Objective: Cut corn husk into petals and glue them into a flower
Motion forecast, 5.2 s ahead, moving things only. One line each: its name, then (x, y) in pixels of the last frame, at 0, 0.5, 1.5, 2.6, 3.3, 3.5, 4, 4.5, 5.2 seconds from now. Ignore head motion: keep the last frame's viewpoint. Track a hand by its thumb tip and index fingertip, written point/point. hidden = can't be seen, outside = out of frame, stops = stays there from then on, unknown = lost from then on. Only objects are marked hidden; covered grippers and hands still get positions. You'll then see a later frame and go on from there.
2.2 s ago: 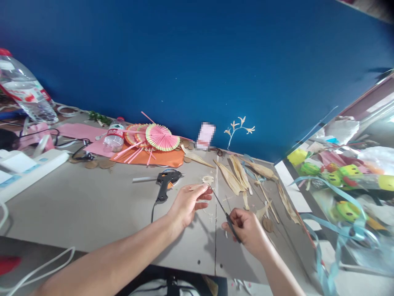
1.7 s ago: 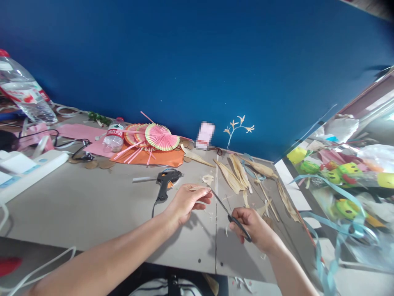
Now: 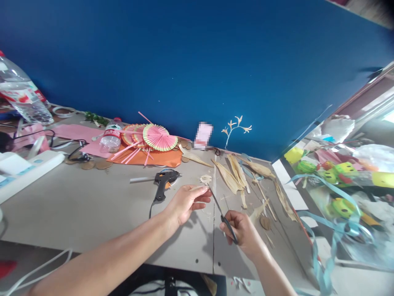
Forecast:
black-handled scissors: (223, 218) (222, 218) (217, 222) (209, 225) stops
small corn husk petal strip: (205, 190) (204, 190) (203, 194) (215, 199) (214, 198) (215, 197) (214, 201) (210, 194) (208, 186)
thin wooden stick: (265, 197) (265, 197) (265, 197) (265, 197) (265, 197) (265, 197) (265, 197) (261, 188) (256, 184)
left hand: (208, 187)/(210, 192) (208, 186)/(210, 191) (203, 187)/(207, 187) (215, 199)/(219, 196) (213, 202)/(215, 193) (209, 199)/(212, 197) (214, 200)/(212, 204) (209, 197)/(207, 199) (206, 188)/(205, 191)
right hand: (216, 224)/(228, 230) (214, 225)/(226, 229) (219, 229)/(225, 230) (216, 196)/(212, 205) (220, 191)/(220, 197) (223, 191)/(223, 196) (216, 195)/(216, 200) (259, 181)/(260, 179) (256, 181)/(255, 180)

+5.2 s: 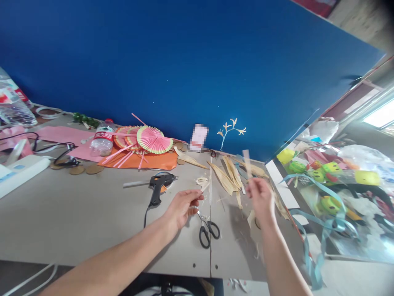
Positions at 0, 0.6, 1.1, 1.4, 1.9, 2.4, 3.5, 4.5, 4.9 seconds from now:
small corn husk petal strip: (204, 188) (203, 197) (202, 195) (202, 193) (202, 199) (203, 197) (209, 203) (201, 197) (201, 200)
thin wooden stick: (251, 185) (203, 195) (204, 193) (209, 185) (202, 199) (207, 198) (207, 207) (199, 199) (199, 200)
left hand: (202, 191)/(201, 194) (203, 196)/(202, 200) (200, 197)/(197, 202) (200, 198)/(195, 203) (202, 195)/(201, 197) (199, 192)/(204, 202) (202, 204)/(204, 207) (200, 202)/(197, 204) (199, 206)/(198, 207)
right hand: (251, 183)/(250, 181) (206, 200)/(199, 193) (212, 199)/(203, 189) (217, 191)/(209, 181) (203, 199)/(199, 191) (208, 198)/(205, 194) (209, 207)/(201, 199) (204, 198)/(199, 207) (200, 200)/(201, 210)

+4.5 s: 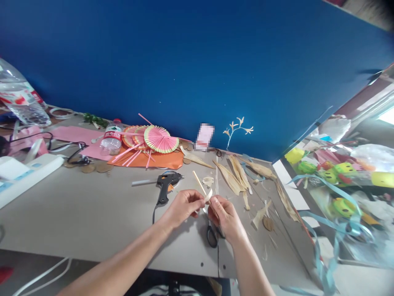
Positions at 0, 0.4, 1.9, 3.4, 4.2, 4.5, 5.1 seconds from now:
small corn husk petal strip: (209, 197) (209, 200) (208, 204) (218, 219) (210, 198) (208, 200) (205, 207)
thin wooden stick: (207, 199) (208, 200) (208, 204) (227, 218) (207, 204) (207, 206) (207, 210)
left hand: (208, 201)/(205, 204) (207, 206)/(205, 207) (208, 203)/(207, 207) (213, 219)/(209, 226) (205, 202)/(200, 207) (206, 205)/(204, 209) (207, 207)/(201, 214)
right hand: (212, 198)/(207, 207) (208, 199)/(209, 210) (207, 201)/(207, 213) (228, 216)/(227, 232) (207, 205)/(209, 215) (206, 204)/(210, 218) (206, 203)/(205, 221)

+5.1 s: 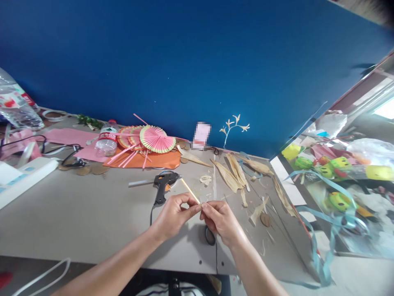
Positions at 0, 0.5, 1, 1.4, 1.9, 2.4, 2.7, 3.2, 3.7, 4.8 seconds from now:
small corn husk petal strip: (202, 206) (207, 212) (211, 216) (212, 216) (213, 211) (207, 198) (209, 205) (209, 208) (208, 208) (203, 191)
thin wooden stick: (204, 209) (209, 217) (213, 223) (218, 221) (225, 214) (221, 207) (222, 205) (219, 206) (218, 210) (214, 189)
left hand: (203, 205)/(198, 212) (207, 210)/(204, 217) (209, 215)/(207, 223) (210, 216)/(206, 223) (209, 212)/(203, 219) (203, 205)/(200, 212) (205, 211)/(201, 215) (209, 213)/(205, 213) (207, 214)/(202, 218) (201, 196)/(201, 195)
right hand: (202, 202)/(202, 219) (210, 206)/(209, 226) (213, 214)/(214, 234) (217, 213)/(217, 231) (225, 207)/(224, 223) (218, 203)/(215, 204) (213, 199)/(216, 206) (211, 201)/(213, 208) (212, 200)/(217, 208) (206, 187)/(207, 192)

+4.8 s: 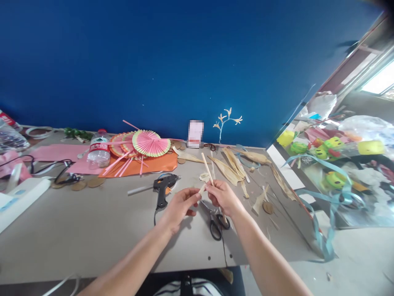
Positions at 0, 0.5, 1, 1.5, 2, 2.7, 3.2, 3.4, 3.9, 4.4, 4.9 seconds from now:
small corn husk petal strip: (203, 189) (204, 194) (203, 206) (205, 207) (206, 202) (203, 199) (204, 201) (202, 192) hidden hidden hidden
thin wooden stick: (214, 186) (212, 194) (225, 204) (232, 200) (226, 199) (217, 203) (235, 196) (230, 187) (275, 191) (288, 195) (288, 195)
narrow corn husk scrap: (244, 189) (244, 189) (244, 189) (244, 189) (244, 189) (244, 189) (244, 189) (244, 189) (244, 189) (244, 186) (253, 194)
left hand: (201, 195)/(202, 194) (203, 199)/(202, 203) (204, 208)/(202, 214) (204, 210)/(202, 218) (203, 208)/(203, 203) (201, 204)/(200, 208) (202, 206)/(200, 211) (202, 204)/(199, 189) (190, 204)/(190, 194) (196, 208)/(198, 200) (203, 214)/(205, 208)
right hand: (205, 185)/(207, 190) (206, 197)/(206, 210) (205, 199)/(213, 222) (210, 199)/(221, 225) (206, 197)/(216, 220) (202, 203)/(207, 224) (204, 200)/(208, 204) (202, 188)/(204, 193) (257, 191)/(259, 187) (247, 192)/(249, 191) (253, 198)/(254, 205)

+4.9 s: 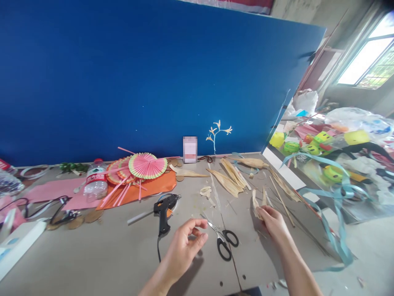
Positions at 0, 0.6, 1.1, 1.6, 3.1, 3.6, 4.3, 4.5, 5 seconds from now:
narrow corn husk scrap: (255, 202) (213, 210) (215, 214) (218, 215) (275, 200) stops
wide tapered corn husk piece: (265, 198) (265, 198) (265, 198) (265, 198) (269, 208) (239, 216) (233, 210) (234, 212) (237, 213)
left hand: (207, 233)/(208, 226) (214, 224)/(211, 227) (213, 230)/(211, 224) (214, 224)/(212, 227) (222, 240)/(221, 239) (237, 214)/(234, 219) (226, 211)/(225, 217) (228, 214)/(226, 218) (232, 235)/(226, 237)
right hand: (256, 206)/(259, 214) (211, 215)/(215, 223) (214, 208)/(218, 213) (213, 211)/(217, 212) (267, 201)/(270, 205) (238, 205)/(241, 213) (228, 207)/(230, 218) (229, 204)/(230, 215) (235, 197)/(236, 210)

